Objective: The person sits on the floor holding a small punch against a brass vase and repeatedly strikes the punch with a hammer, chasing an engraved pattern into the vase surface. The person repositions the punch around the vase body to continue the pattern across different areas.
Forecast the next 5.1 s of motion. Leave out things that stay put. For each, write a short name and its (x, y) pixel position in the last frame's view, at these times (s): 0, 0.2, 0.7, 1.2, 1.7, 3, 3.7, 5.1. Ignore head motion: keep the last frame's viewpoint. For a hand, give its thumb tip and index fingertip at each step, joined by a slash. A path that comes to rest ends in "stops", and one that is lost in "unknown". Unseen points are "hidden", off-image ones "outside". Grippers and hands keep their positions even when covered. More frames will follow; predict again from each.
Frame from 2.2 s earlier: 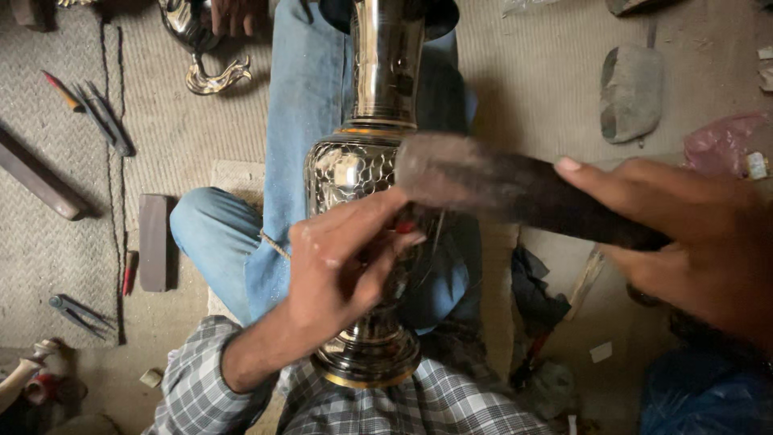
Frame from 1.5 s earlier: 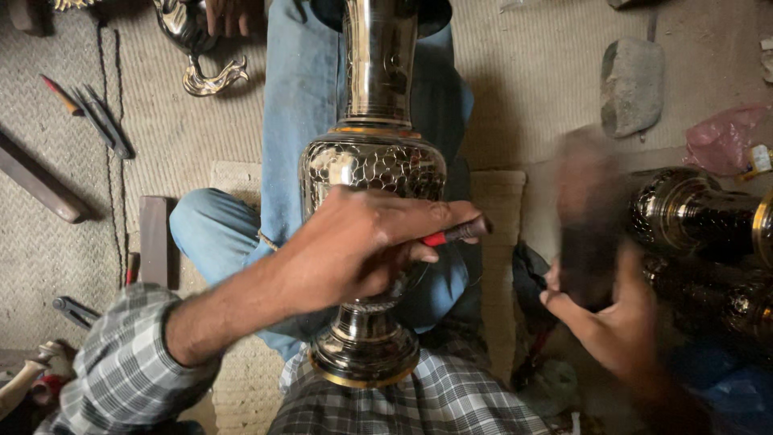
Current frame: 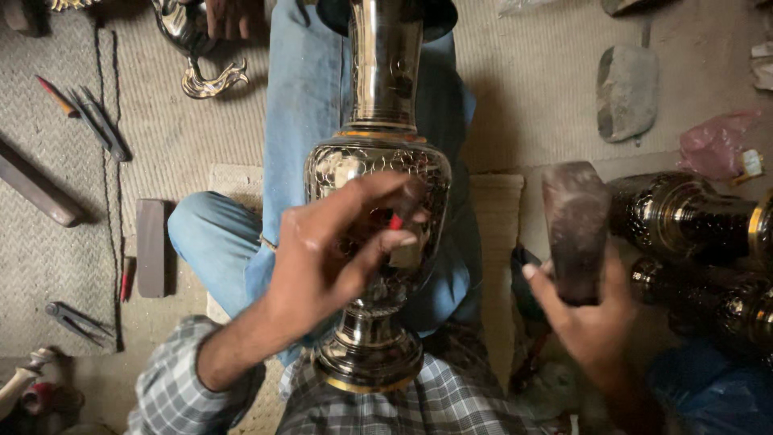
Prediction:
metal punch with red band: (402, 210) (409, 207) (417, 216) (411, 215) (401, 218) (345, 204) (397, 200) (460, 218)
dark wooden mallet stick: (576, 233) (630, 188) (525, 188) (513, 161) (518, 120) (498, 148) (542, 123) (558, 227)
left hand: (402, 233)/(404, 177) (401, 233)/(407, 173) (402, 234)/(419, 183) (406, 232)/(409, 185) (400, 235)/(400, 192) (382, 222)/(338, 192) (402, 218)/(394, 178) (414, 229)/(487, 196)
right hand: (536, 272)/(568, 245) (584, 244)/(617, 215) (575, 253)/(562, 170) (581, 230)/(556, 140) (581, 205)/(549, 92) (622, 178)/(527, 123) (624, 208)/(592, 87) (548, 277)/(593, 217)

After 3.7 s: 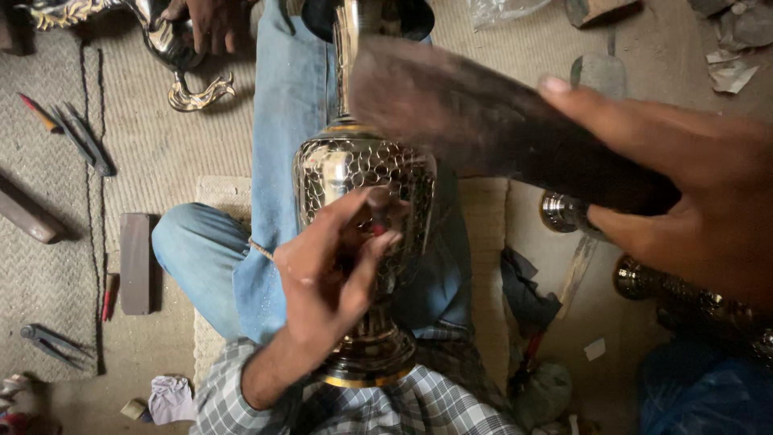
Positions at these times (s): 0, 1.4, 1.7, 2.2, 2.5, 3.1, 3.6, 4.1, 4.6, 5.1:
metal punch with red band: (378, 215) (441, 228) (448, 247) (448, 284) (442, 294) hidden hidden hidden (352, 207) (386, 201)
dark wooden mallet stick: (507, 130) (538, 230) (587, 258) (577, 322) (558, 349) (605, 347) (595, 333) (593, 333) (582, 271) (640, 136)
left hand: (385, 233)/(372, 194) (397, 242)/(463, 203) (426, 250)/(486, 236) (417, 293)/(485, 290) (409, 293)/(468, 298) outside outside outside (374, 235)/(355, 176) (388, 226)/(384, 158)
right hand: (594, 204)/(547, 93) (534, 279)/(569, 217) (514, 297)/(535, 282) (498, 304)/(521, 300) (495, 308)/(518, 303) (470, 301)/(602, 301) (440, 296)/(537, 268) (441, 307)/(544, 285) (446, 283)/(498, 220) (539, 237)/(564, 219)

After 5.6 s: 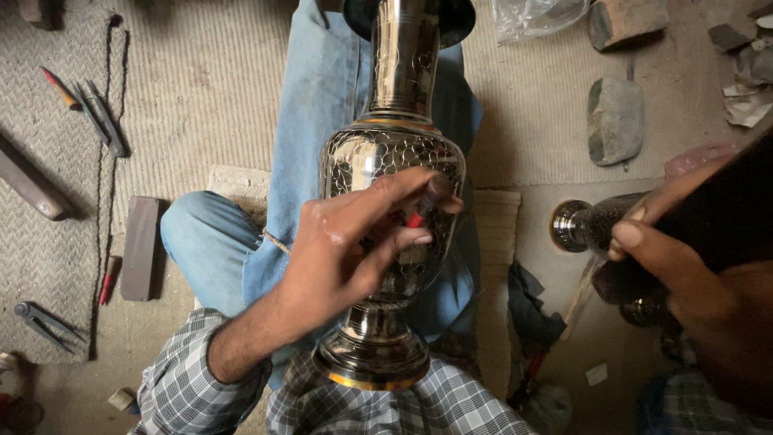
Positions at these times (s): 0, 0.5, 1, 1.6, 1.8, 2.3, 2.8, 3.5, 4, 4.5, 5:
metal punch with red band: (422, 210) (411, 220) (405, 215) (400, 221) (399, 223) (395, 228) (414, 237) (449, 246) (464, 268) (465, 312) (500, 292)
dark wooden mallet stick: (700, 217) (511, 178) (523, 154) (490, 214) (487, 225) (529, 185) (531, 205) (552, 232) (589, 276) (582, 384) (572, 389)
left hand: (417, 233)/(433, 165) (413, 233)/(418, 176) (405, 233)/(401, 178) (383, 253)/(345, 221) (379, 263)/(329, 240) (400, 246)/(386, 212) (409, 243)/(419, 194) (409, 257)/(468, 220) (440, 274)/(492, 258) (415, 299)/(494, 314) (445, 271)/(532, 290)
right hand: (617, 220)/(625, 219) (583, 246)/(565, 144) (611, 238)/(592, 135) (610, 238)/(505, 181) (631, 222)/(496, 200) (612, 241)/(557, 165) (616, 266)/(591, 176) (577, 295)/(589, 225) (539, 317)/(564, 294) (518, 314)/(549, 318) (500, 324)/(528, 329)

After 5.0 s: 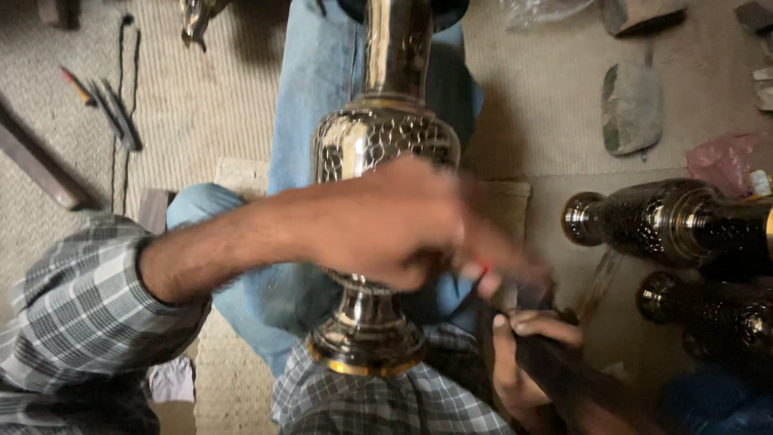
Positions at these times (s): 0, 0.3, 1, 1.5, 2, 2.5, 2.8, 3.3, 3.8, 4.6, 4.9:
metal punch with red band: (501, 278) (474, 249) (461, 303) (470, 253) (368, 228) (394, 226) (410, 225) (450, 252) (465, 287) (454, 309) (462, 305)
dark wooden mallet stick: (580, 384) (586, 371) (534, 333) (554, 299) (508, 200) (496, 216) (571, 177) (544, 259) (646, 355) (571, 385) (522, 323)
left hand: (445, 256)/(534, 275) (453, 253)/(508, 239) (440, 306)/(496, 324) (439, 239)/(499, 251) (386, 242)/(355, 208) (384, 242)/(373, 213) (401, 239)/(407, 192) (424, 259)/(465, 234) (430, 284)/(492, 288) (436, 310)/(503, 328) (440, 306)/(492, 325)
right hand: (506, 317)/(534, 322) (461, 311)/(549, 283) (518, 311)/(531, 320) (512, 305)/(557, 291) (561, 258)/(570, 209) (614, 280)/(565, 209) (620, 258)/(632, 141) (575, 310)/(595, 256) (533, 312)/(558, 310) (513, 325)/(535, 330) (498, 316)/(505, 327)

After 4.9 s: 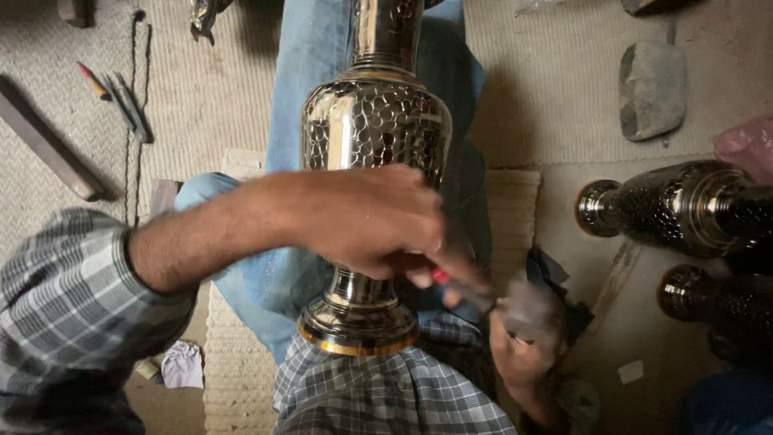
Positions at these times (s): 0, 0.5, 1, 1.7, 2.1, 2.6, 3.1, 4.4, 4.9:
metal punch with red band: (459, 286) (462, 276) (459, 265) (348, 211) (321, 225) (369, 223) (423, 220) (464, 259) (464, 254)
dark wooden mallet stick: (529, 312) (609, 347) (573, 303) (553, 228) (477, 234) (461, 245) (531, 213) (547, 287) (563, 285)
left hand: (437, 288)/(489, 306) (432, 280)/(491, 282) (426, 275)/(435, 264) (372, 225)/(350, 196) (359, 249)/(313, 212) (358, 254)/(328, 227) (391, 229)/(419, 210) (431, 271)/(471, 260) (425, 261)/(472, 254)
right hand: (504, 304)/(510, 315) (519, 303)/(539, 310) (505, 294)/(545, 276) (546, 263)/(595, 234) (572, 273)/(545, 226) (594, 283)/(527, 215) (593, 291)/(596, 200) (491, 300)/(540, 282) (501, 287)/(517, 283)

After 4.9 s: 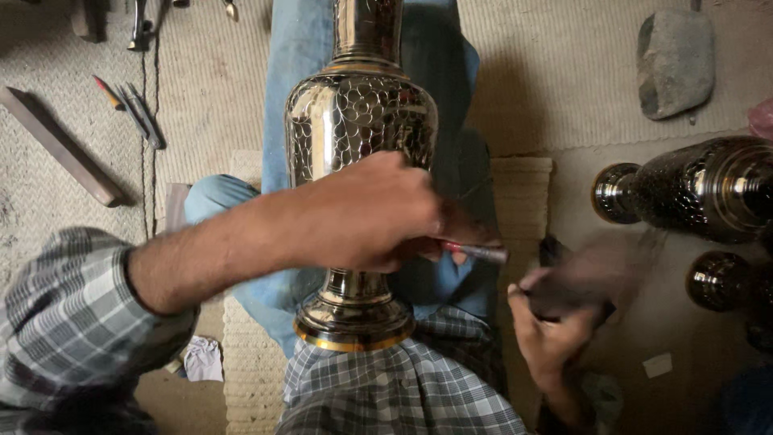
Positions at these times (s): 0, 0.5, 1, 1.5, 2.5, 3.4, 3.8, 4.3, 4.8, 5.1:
metal punch with red band: (469, 250) (461, 227) (404, 199) (397, 209) (475, 240) (463, 268) (468, 231) (428, 212) (381, 191) (350, 176)
dark wooden mallet stick: (582, 280) (540, 236) (548, 212) (515, 218) (578, 270) (519, 285) (549, 279) (626, 340) (640, 342) (637, 260)
left hand: (428, 258)/(477, 250) (398, 238)/(473, 202) (400, 220)/(405, 182) (398, 219)/(395, 191) (404, 238)/(481, 230) (435, 273)/(495, 269) (406, 260)/(458, 245) unknown
right hand: (515, 283)/(532, 278) (543, 274)/(583, 238) (559, 266)/(596, 195) (604, 275)/(575, 200) (545, 284)/(556, 270) (497, 303)/(518, 296) (497, 304)/(538, 283) (493, 293)/(620, 286) (459, 294)/(521, 251) (493, 298)/(515, 280)

